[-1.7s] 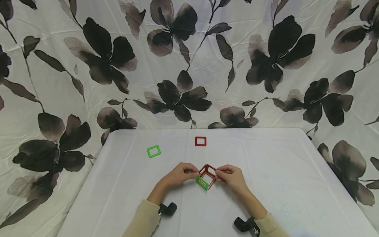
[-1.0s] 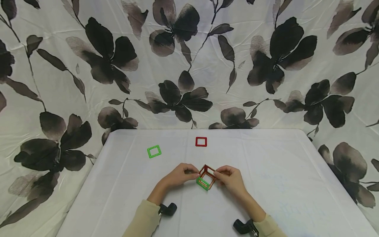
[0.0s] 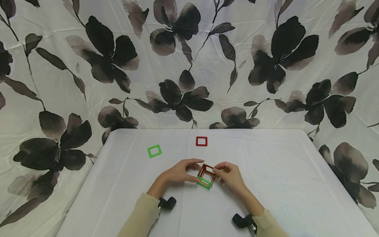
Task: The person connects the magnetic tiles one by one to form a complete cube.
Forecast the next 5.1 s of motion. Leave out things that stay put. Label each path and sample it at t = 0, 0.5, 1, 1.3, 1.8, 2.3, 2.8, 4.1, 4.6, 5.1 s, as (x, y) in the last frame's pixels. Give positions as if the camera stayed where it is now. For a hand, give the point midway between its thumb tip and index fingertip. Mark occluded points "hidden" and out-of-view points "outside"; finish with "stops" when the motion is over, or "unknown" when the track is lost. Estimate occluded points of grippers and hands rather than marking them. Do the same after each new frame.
red square tile with green back: (202, 141) (202, 141) (202, 141) (202, 141) (202, 141) (205, 144) (212, 147) (221, 168) (219, 172) (215, 175)
left hand: (196, 170) (198, 172) (196, 174) (194, 175) (192, 176) (191, 176) (191, 176) (193, 174) stops
right hand: (208, 169) (208, 164) (209, 148) (204, 144) (200, 144) (201, 148) (208, 145) (215, 165) (213, 169) (209, 172)

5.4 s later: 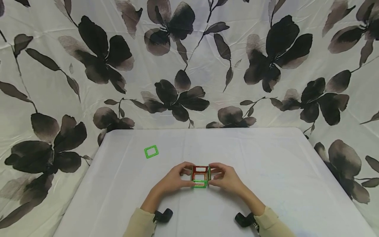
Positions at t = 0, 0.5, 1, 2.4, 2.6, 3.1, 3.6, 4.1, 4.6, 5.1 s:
green square magnetic tile: (152, 151) (152, 151) (152, 151) (152, 151) (152, 151) (152, 151) (151, 152) (155, 150) (169, 155) (189, 167)
left hand: (190, 174) (190, 173) (190, 174) (165, 157) (151, 154) (141, 150) (143, 151) (148, 150) (163, 156) (183, 167)

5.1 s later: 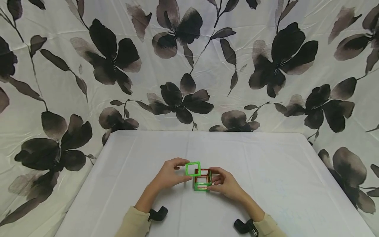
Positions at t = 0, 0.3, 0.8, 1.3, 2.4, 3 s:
green square magnetic tile: (193, 169) (199, 172) (203, 174) stops
left hand: (186, 169) (191, 172) (196, 173) stops

